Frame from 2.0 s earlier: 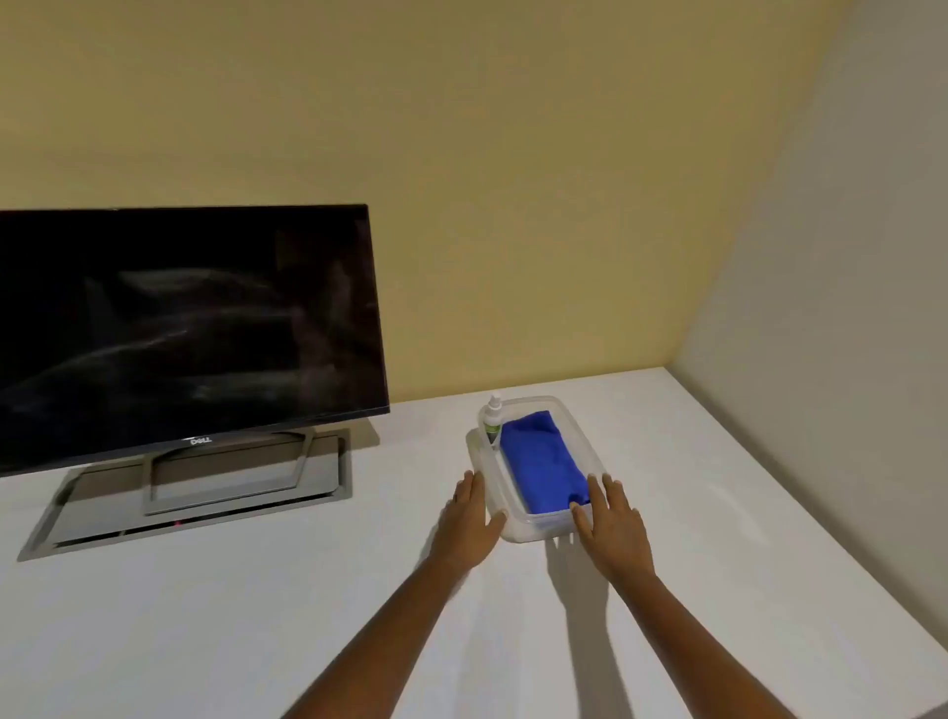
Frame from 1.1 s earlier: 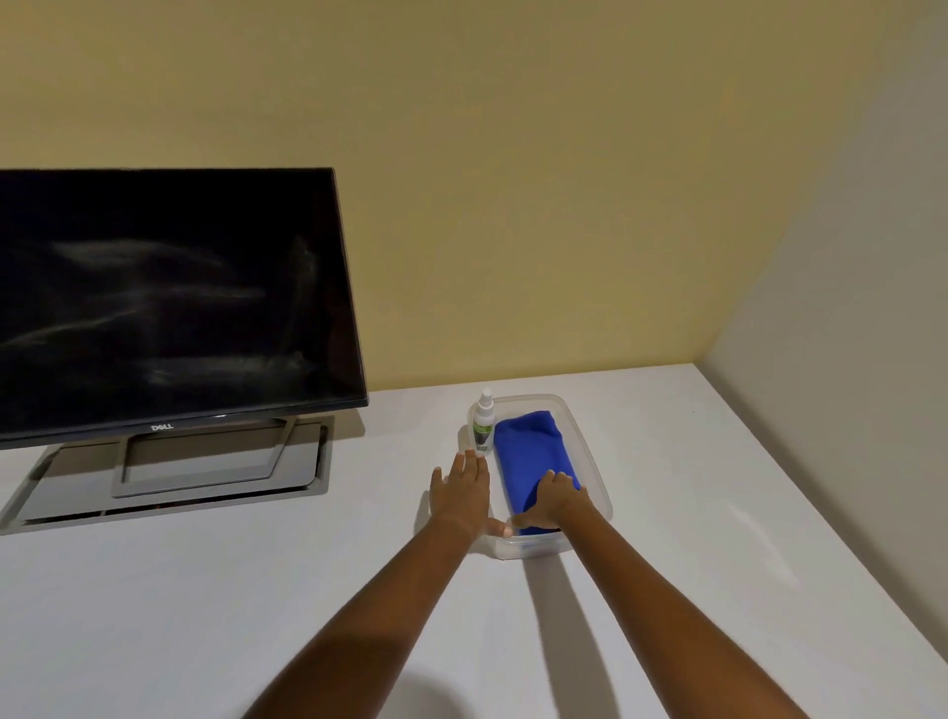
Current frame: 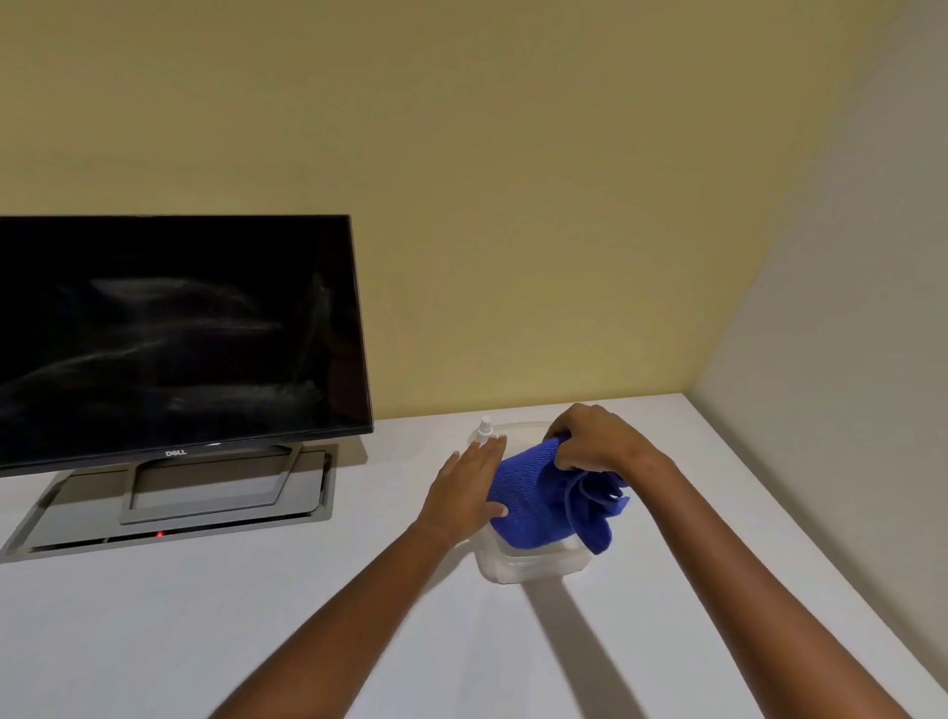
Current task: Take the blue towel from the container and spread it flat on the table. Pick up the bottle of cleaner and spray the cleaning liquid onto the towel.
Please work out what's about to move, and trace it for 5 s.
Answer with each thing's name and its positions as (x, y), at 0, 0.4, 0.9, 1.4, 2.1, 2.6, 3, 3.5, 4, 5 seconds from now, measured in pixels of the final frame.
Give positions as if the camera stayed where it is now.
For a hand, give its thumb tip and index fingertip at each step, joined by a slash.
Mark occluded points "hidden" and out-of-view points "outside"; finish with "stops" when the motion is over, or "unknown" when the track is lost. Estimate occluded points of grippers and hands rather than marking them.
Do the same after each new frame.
blue towel: (554, 498) (444, 502) (258, 568) (268, 551) (277, 605) (246, 620) (274, 641) (294, 641) (346, 557) (361, 545)
left hand: (511, 500)/(505, 433) (415, 468)/(404, 472) (243, 531)/(222, 538) (195, 560)/(212, 535) (217, 584)/(213, 586) (211, 572)/(202, 570) (215, 576)/(222, 556) (243, 596)/(234, 580) (289, 542)/(277, 526) (391, 481)/(383, 451)
right hand: (572, 456)/(546, 450) (478, 479)/(460, 433) (327, 560)/(331, 531) (339, 617)/(325, 551) (349, 581)/(345, 609) (291, 654)/(303, 651) (349, 652)/(350, 656) (343, 653)/(351, 670) (399, 545)/(426, 537) (494, 429)/(491, 427)

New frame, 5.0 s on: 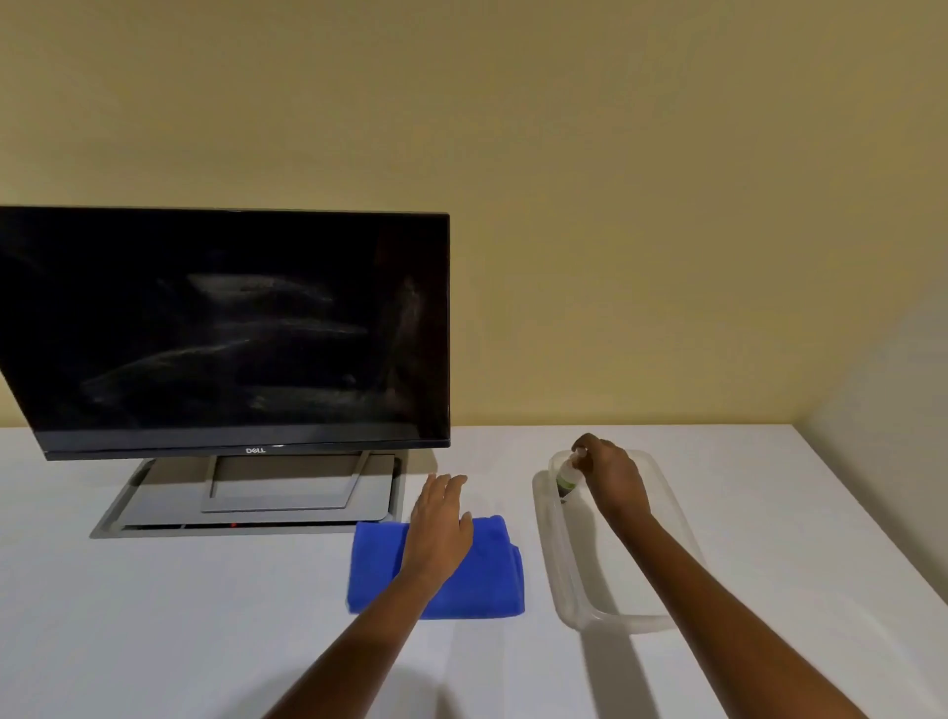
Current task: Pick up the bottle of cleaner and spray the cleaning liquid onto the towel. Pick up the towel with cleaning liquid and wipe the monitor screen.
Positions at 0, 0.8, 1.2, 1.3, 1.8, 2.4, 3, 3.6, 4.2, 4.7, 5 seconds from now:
blue towel: (437, 569) (437, 569) (437, 569) (437, 569) (437, 569) (437, 569) (437, 569) (441, 570) (429, 576) (292, 645) (213, 651)
white spray bottle with green label: (570, 473) (546, 475) (522, 529) (507, 556) (431, 587) (495, 583) (545, 618) (539, 666) (497, 704) stops
left hand: (471, 505)/(462, 469) (552, 510)/(542, 491) (543, 583)/(536, 596) (532, 617)/(519, 632) (316, 545)/(329, 545) (310, 535)/(329, 543) (354, 561)/(355, 576) (376, 600)/(363, 605) (370, 568)/(360, 579) (283, 542)/(290, 542) (203, 589)/(215, 568)
right hand: (585, 457)/(580, 455) (566, 427)/(564, 421) (497, 514)/(531, 459) (493, 546)/(513, 483) (428, 578)/(439, 514) (499, 576)/(511, 514) (540, 591)/(565, 567) (525, 630)/(552, 612) (503, 699)/(504, 687) (307, 529)/(318, 489) (240, 558)/(255, 542)

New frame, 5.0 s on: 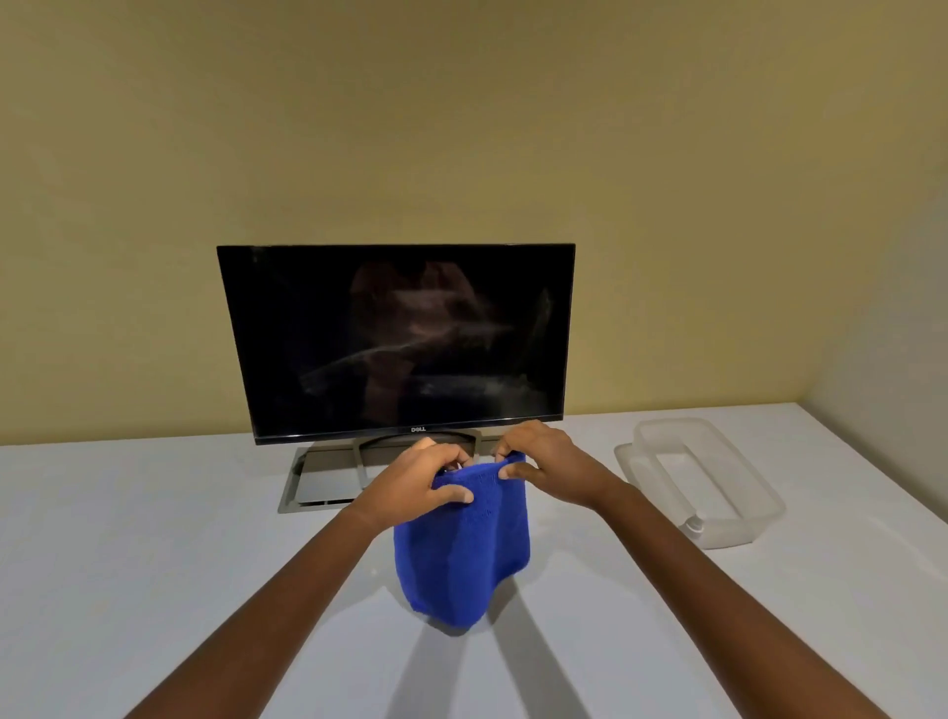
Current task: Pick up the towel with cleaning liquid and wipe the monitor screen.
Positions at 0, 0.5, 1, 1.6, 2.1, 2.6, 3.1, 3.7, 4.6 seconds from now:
blue towel: (462, 546) (460, 489) (494, 484) (483, 399) (424, 402) (352, 296) (290, 293) (282, 299) (307, 363)
left hand: (474, 488)/(475, 476) (443, 463)/(457, 448) (489, 392)/(495, 391) (506, 389)/(475, 367) (419, 353)/(426, 339) (217, 244)/(228, 237) (167, 238)/(230, 247) (177, 239)/(237, 244) (149, 254)/(229, 256)
right hand: (499, 464)/(496, 459) (496, 428)/(483, 429) (501, 393)/(511, 378) (479, 352)/(492, 346) (388, 376)/(417, 318) (335, 269)/(327, 210) (228, 275)/(241, 241) (228, 274)/(226, 237) (271, 363)/(235, 347)

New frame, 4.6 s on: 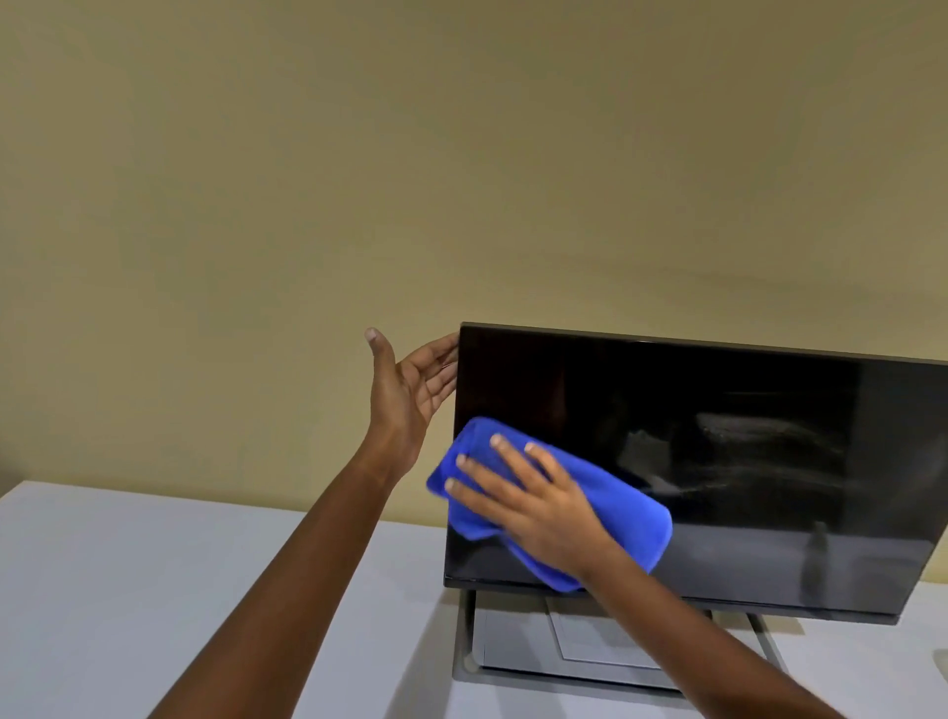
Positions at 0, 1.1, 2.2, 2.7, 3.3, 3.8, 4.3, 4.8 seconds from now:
blue towel: (548, 501) (568, 449) (540, 636) (547, 462) (552, 570) (586, 571) (553, 578) (601, 459)
left hand: (374, 331)/(466, 335) (379, 411)/(458, 414) (377, 410)/(455, 415) (386, 411)/(456, 414) (377, 411)/(455, 415) (380, 412)/(457, 414) stops
right hand: (493, 488)/(454, 464) (540, 433)/(508, 376) (508, 631)/(490, 564) (526, 381)/(554, 359) (476, 564)/(449, 526) (499, 568)/(463, 533) (464, 573)/(428, 533) (563, 378)/(603, 371)

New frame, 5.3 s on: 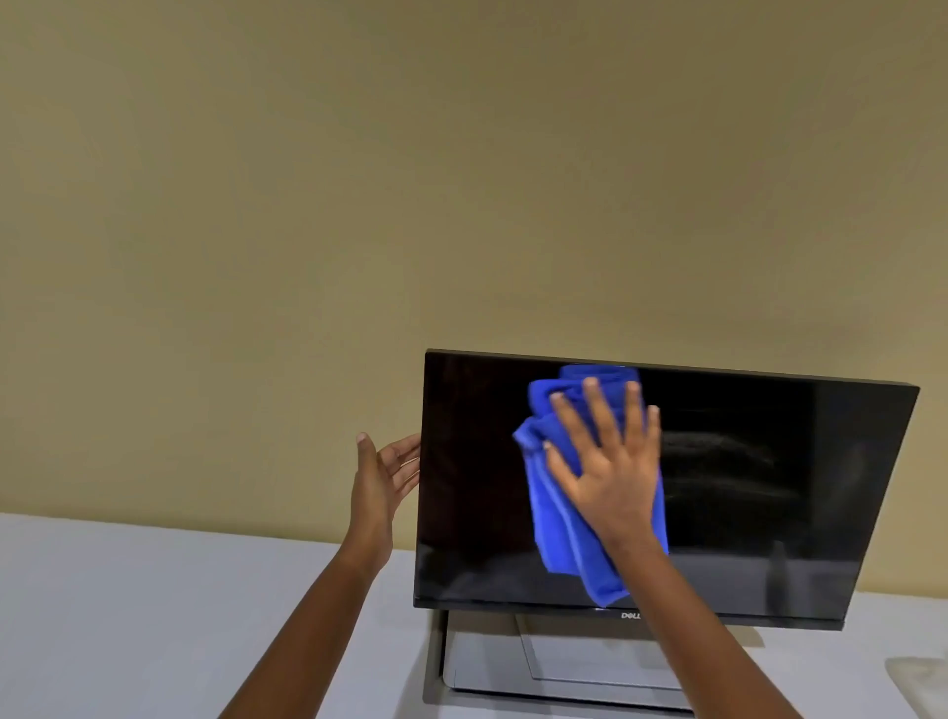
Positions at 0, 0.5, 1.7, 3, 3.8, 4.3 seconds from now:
blue towel: (591, 477) (499, 472) (596, 472) (805, 475) (777, 479) (716, 478)
left hand: (363, 431)/(422, 432) (364, 435)/(422, 434) (566, 367)/(547, 338) (682, 358)/(668, 367) (674, 353)/(668, 364) (683, 343)/(674, 362)
right hand: (548, 437)/(562, 392) (445, 433)/(463, 382) (533, 436)/(540, 391) (764, 434)/(777, 387) (727, 449)/(727, 399) (674, 436)/(698, 387)

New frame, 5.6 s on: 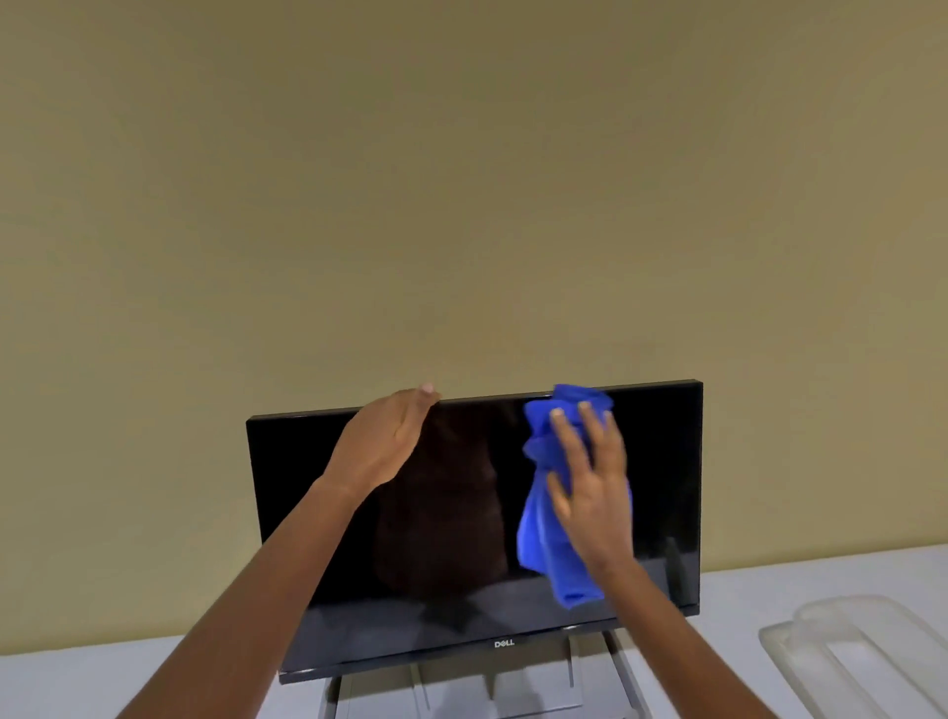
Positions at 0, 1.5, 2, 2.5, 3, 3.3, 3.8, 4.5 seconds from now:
blue towel: (569, 495) (473, 499) (438, 629) (429, 560) (555, 563) (566, 554) (537, 582) (505, 570)
left hand: (433, 379)/(443, 398) (269, 420)/(319, 403) (317, 432)/(322, 412) (333, 433)/(333, 408) (368, 434)/(358, 410) (390, 433)/(379, 409) (477, 414)/(477, 401) (464, 410)/(476, 401)
right hand: (552, 465)/(560, 405) (443, 459)/(473, 417) (406, 603)/(379, 579) (407, 531)/(431, 483) (542, 536)/(555, 489) (571, 517)/(607, 484) (516, 562)/(510, 514) (436, 534)/(441, 515)

